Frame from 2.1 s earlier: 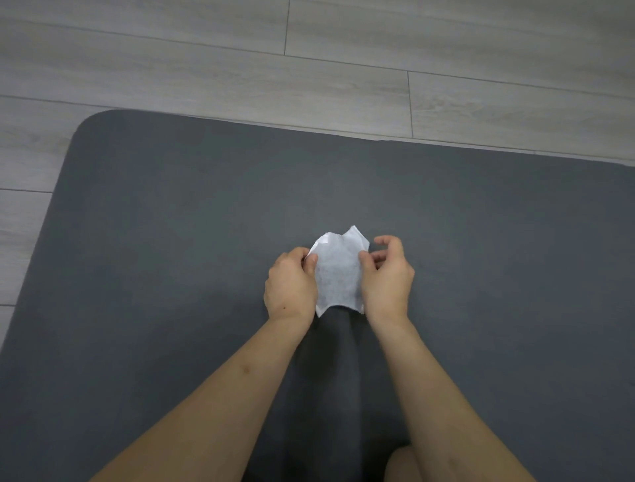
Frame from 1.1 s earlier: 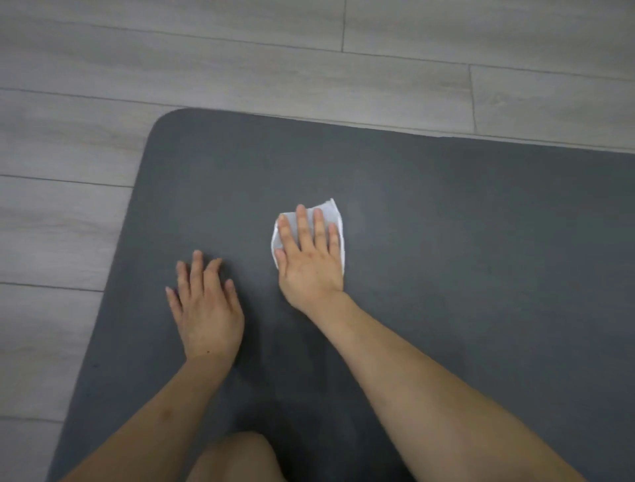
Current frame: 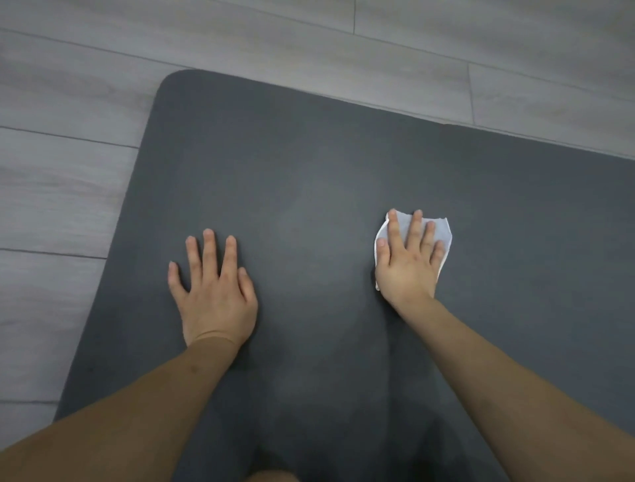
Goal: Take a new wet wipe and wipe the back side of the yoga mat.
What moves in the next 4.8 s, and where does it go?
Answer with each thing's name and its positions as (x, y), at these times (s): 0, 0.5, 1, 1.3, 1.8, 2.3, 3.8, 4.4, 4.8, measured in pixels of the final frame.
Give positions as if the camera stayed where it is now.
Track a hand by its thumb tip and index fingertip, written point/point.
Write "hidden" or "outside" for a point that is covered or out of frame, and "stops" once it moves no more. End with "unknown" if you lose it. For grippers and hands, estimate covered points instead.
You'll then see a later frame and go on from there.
white wet wipe: (411, 237) (446, 256) (379, 252) (456, 276) (342, 238) (357, 277) (311, 328) (276, 303) (430, 284)
left hand: (236, 272)/(223, 240) (236, 271)/(227, 242) (238, 271)/(234, 246) (250, 281)/(247, 266) (214, 335)/(199, 298) (210, 334)/(197, 300) (214, 336)/(199, 300) (214, 335)/(201, 299) (229, 345)/(226, 310)
right hand: (388, 240)/(399, 214) (432, 262)/(438, 234) (365, 266)/(368, 233) (456, 286)/(462, 258) (332, 256)/(335, 222) (368, 285)/(369, 249) (316, 322)/(310, 311) (280, 295)/(281, 296) (446, 296)/(443, 300)

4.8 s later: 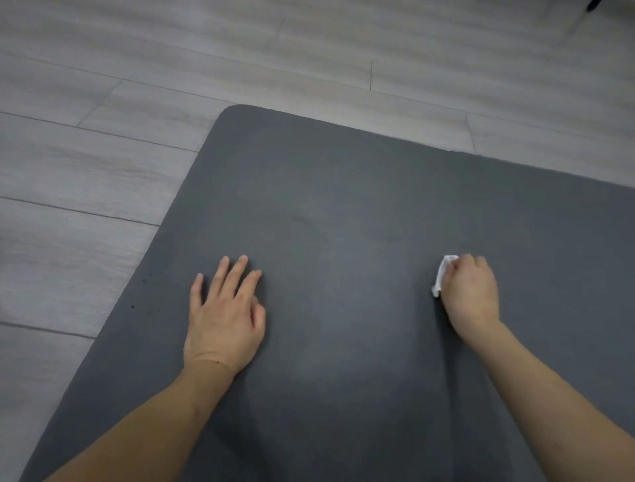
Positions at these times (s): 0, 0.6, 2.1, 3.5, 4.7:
white wet wipe: (443, 271) (456, 277) (384, 269) (285, 274) (427, 343)
left hand: (254, 300)/(253, 277) (254, 298)/(251, 274) (252, 297)/(252, 275) (258, 340)/(246, 302) (235, 389)/(227, 345)
right hand: (460, 282)/(458, 287) (469, 278)/(460, 286) (368, 292)/(384, 265) (282, 297)/(290, 267) (408, 367)/(427, 340)

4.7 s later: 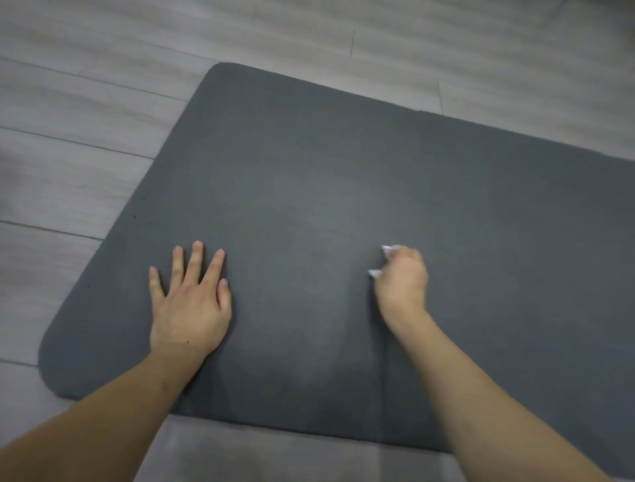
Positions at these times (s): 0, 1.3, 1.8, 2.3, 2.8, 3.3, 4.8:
white wet wipe: (385, 256) (422, 295) (363, 281) (245, 269) (334, 279) (335, 269) (251, 263)
left hand: (221, 278)/(215, 247) (208, 288)/(200, 259) (209, 290)/(201, 259) (232, 322)/(212, 281) (229, 320)/(207, 281) (239, 272)/(211, 277) (281, 353)/(248, 344)
right hand: (368, 276)/(385, 255) (410, 322)/(423, 297) (360, 308)/(366, 280) (240, 296)/(249, 261) (322, 307)/(335, 278) (341, 273)/(337, 267) (257, 258)/(252, 265)

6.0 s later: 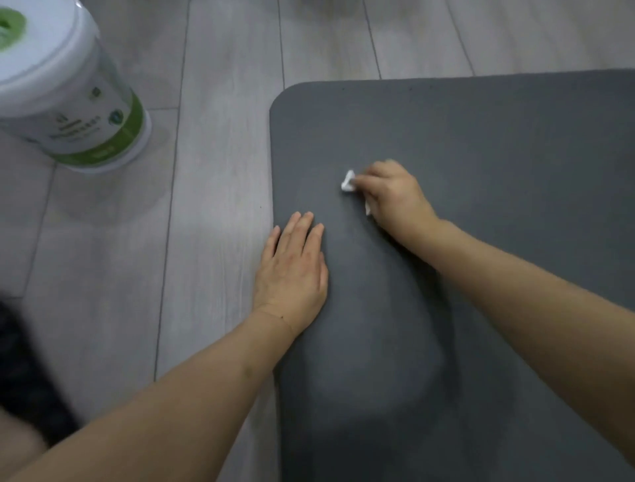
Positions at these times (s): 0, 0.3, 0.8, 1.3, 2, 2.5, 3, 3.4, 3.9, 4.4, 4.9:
white wet wipe: (351, 185) (349, 276) (306, 193) (280, 163) (276, 107) (342, 215) (335, 123) (303, 78) (352, 119) (403, 208) (405, 183)
left hand: (316, 254)/(313, 225) (286, 279)/(284, 251) (266, 283)/(262, 246) (259, 285)/(254, 249) (256, 232)/(264, 220) (271, 161)/(276, 122) (288, 156)/(290, 119) (289, 167)/(293, 127) (292, 167)/(304, 135) (339, 140)/(317, 132) (351, 148)/(339, 125)
right hand: (360, 187)/(349, 185) (362, 274)/(346, 270) (312, 198)/(300, 193) (286, 168)/(284, 170) (276, 107)/(276, 113) (354, 207)/(341, 207) (347, 121)/(339, 124) (313, 80)/(310, 86) (360, 106)/(358, 114) (415, 192)/(402, 195) (419, 172)/(406, 176)

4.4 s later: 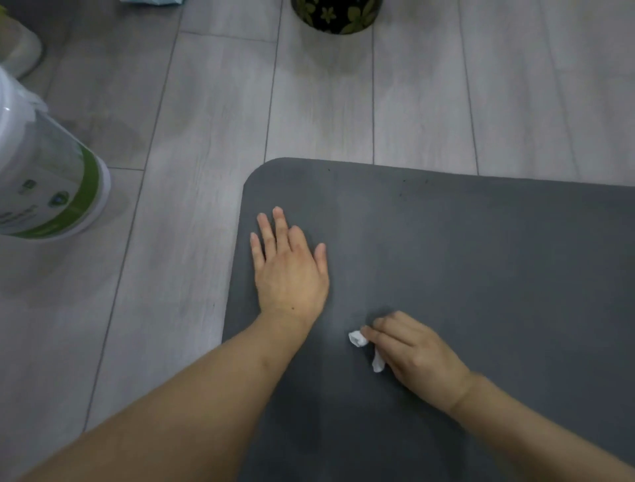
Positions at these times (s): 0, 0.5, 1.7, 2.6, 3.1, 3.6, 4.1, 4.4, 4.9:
white wet wipe: (361, 341) (370, 307) (409, 275) (457, 307) (450, 260) (463, 168) (474, 238) (480, 237) (497, 175)
left hand: (307, 242)/(288, 221) (321, 249)/(314, 216) (346, 257)/(324, 218) (395, 236)/(385, 207) (394, 238)/(384, 209) (392, 239)/(383, 209) (394, 238)/(388, 210) stops
right hand: (375, 328)/(365, 321) (387, 298)/(373, 297) (427, 278)/(424, 279) (483, 302)/(465, 298) (466, 261)/(458, 261) (476, 166)/(474, 171) (490, 238)/(486, 238) (497, 239)/(490, 242) (507, 181)/(503, 187)

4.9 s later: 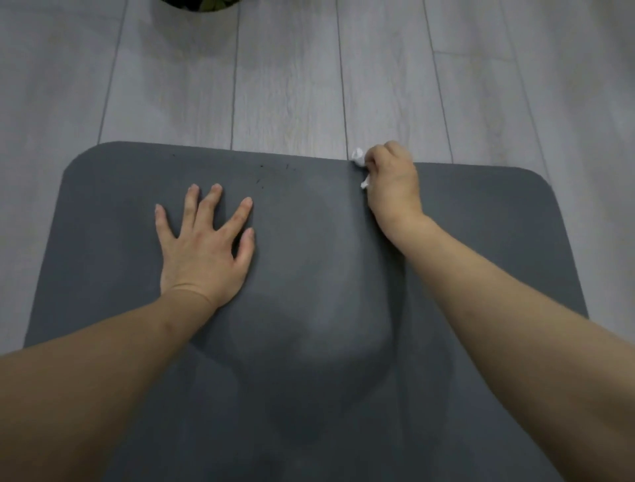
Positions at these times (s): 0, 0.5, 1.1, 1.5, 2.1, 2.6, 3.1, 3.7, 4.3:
white wet wipe: (360, 160) (375, 303) (403, 325) (407, 248) (433, 248) (431, 168) (471, 327) (485, 318) (493, 329)
left hand: (245, 228)/(243, 198) (327, 236)/(331, 210) (351, 235)/(341, 205) (352, 233)/(341, 204) (350, 235)/(340, 205) (350, 237)/(341, 206) (409, 233)/(399, 225) (438, 230)/(427, 196) (448, 240)/(426, 202)
right hand: (369, 166)/(369, 173) (389, 298)/(383, 300) (422, 317)/(414, 314) (418, 251)/(412, 258) (451, 253)/(442, 253) (449, 175)/(440, 171) (486, 331)/(480, 331) (505, 326)/(497, 320) (513, 338)/(503, 331)

